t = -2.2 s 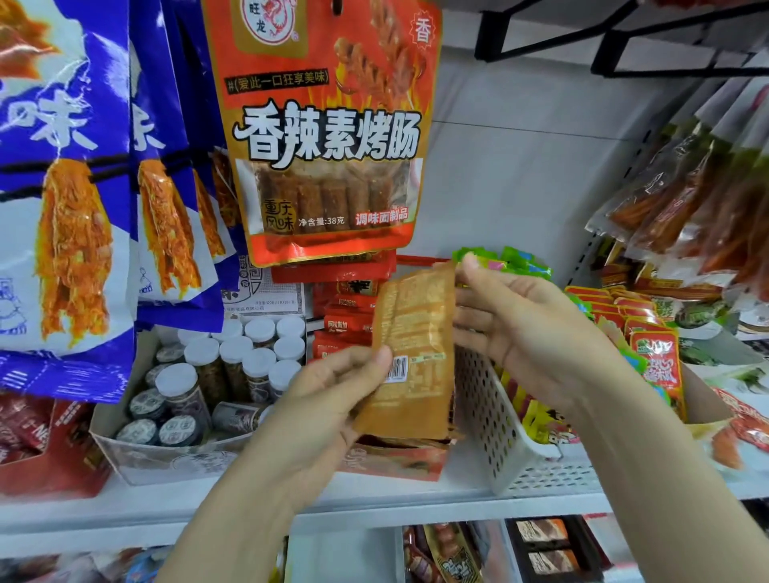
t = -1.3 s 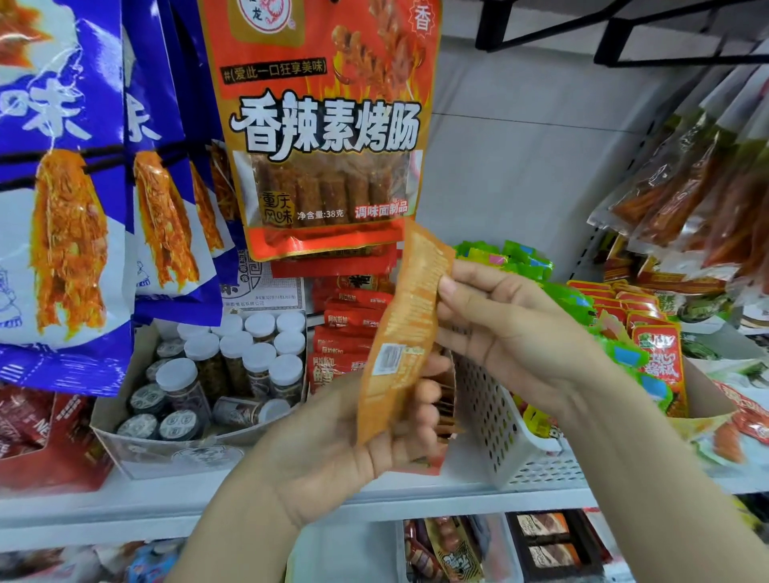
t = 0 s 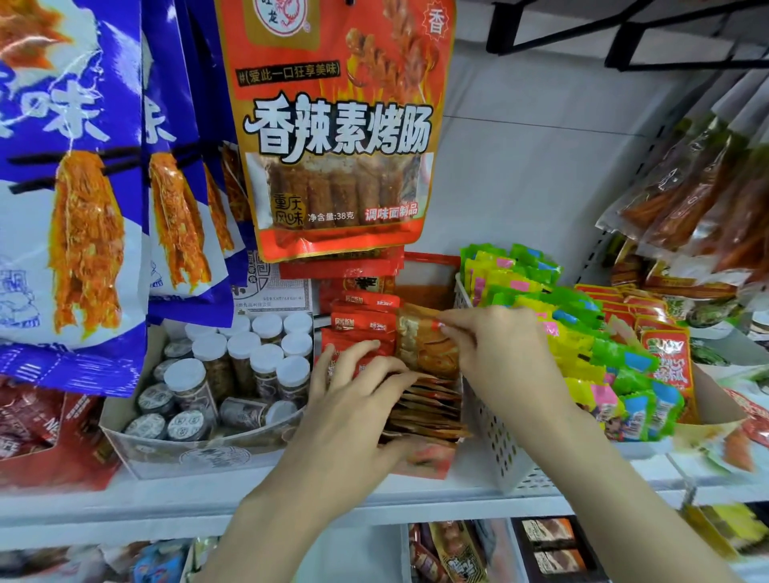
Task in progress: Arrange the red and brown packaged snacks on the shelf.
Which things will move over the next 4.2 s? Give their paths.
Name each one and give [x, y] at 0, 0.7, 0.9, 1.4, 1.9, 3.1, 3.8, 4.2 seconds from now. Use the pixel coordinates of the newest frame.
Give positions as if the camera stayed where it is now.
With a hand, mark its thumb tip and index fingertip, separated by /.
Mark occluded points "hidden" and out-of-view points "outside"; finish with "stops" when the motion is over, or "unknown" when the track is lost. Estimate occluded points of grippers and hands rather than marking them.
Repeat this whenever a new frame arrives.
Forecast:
brown tofu snack packet: hidden hidden [421, 332] [440, 300] [461, 304] [438, 345] [423, 332] [444, 346]
left hand: [435, 435]/[421, 367] [436, 444]/[421, 356] [439, 440]/[419, 358] [434, 407]/[420, 349] [420, 332]/[424, 331] [420, 347]/[436, 336] [426, 326]/[472, 344] [417, 356]/[419, 341]
right hand: [445, 323]/[432, 319] [444, 320]/[437, 295] [433, 339]/[433, 317] [471, 258]/[468, 257] [503, 254]/[500, 245] [477, 271]/[446, 256] [464, 291]/[445, 282] [481, 277]/[460, 279]

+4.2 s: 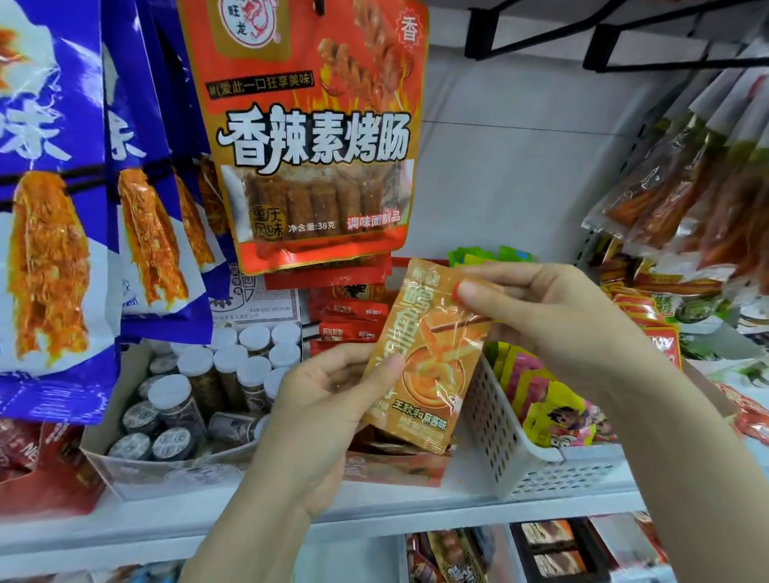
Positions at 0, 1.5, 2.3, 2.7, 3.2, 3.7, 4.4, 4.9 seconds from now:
brown tofu snack packet: [429, 355] [410, 341] hidden hidden hidden hidden hidden hidden
brown tofu snack packet: hidden hidden [449, 317] [427, 343] [416, 336] [409, 340] [423, 339] [462, 288]
stack of brown snack packets: [390, 442] [408, 410] [409, 433] [409, 433] [409, 433] [409, 433] [409, 433] [410, 402]
left hand: [402, 366]/[404, 349] [444, 457]/[415, 371] [397, 356]/[389, 322] [409, 377]/[417, 363] [357, 317]/[453, 358] [388, 350]/[389, 346] [389, 356]/[390, 344] [433, 441]/[415, 362]
right hand: [463, 283]/[443, 286] [427, 318]/[420, 303] [466, 266]/[467, 260] [446, 279]/[449, 270] [458, 274]/[441, 265] [422, 322]/[414, 304] [473, 263]/[434, 293] [489, 268]/[485, 256]

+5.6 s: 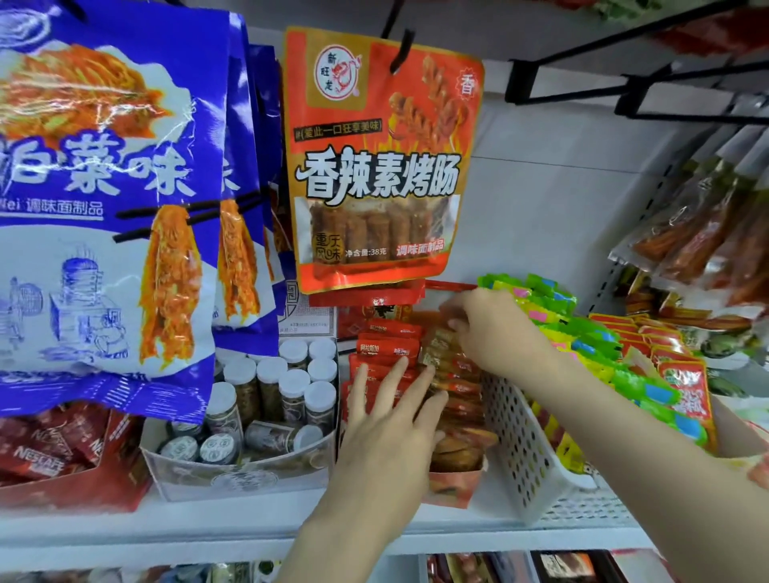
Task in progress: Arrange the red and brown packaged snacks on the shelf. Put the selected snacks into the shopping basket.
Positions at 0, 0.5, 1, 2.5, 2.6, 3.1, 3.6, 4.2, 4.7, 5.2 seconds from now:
stack of brown snack packets: [457, 421] [449, 401] [449, 401] [456, 380] stops
white basket of green and yellow snacks: [577, 409] [577, 409] [577, 409] [577, 409] [605, 416] [561, 395] [541, 355] stops
red tofu snack packet: [768, 452] [768, 452] [768, 452] [768, 452] [768, 452] [768, 452] [768, 452] [744, 460] outside outside
small sausage packet with green front and white back: [759, 485] [759, 485] [759, 485] [759, 485] [759, 485] [759, 485] hidden hidden outside outside
left hand: [437, 435]/[440, 393] [412, 400]/[411, 335] [391, 415]/[388, 352] [626, 515]/[554, 416] [620, 497]/[557, 420] [543, 449]/[543, 421] outside/[756, 499] [767, 499]/[755, 462] outside outside
right hand: [456, 320]/[444, 310] [452, 414]/[449, 349] [456, 413]/[467, 389] [664, 525]/[697, 459] [643, 510]/[665, 489] [606, 466]/[620, 440] outside outside outside outside

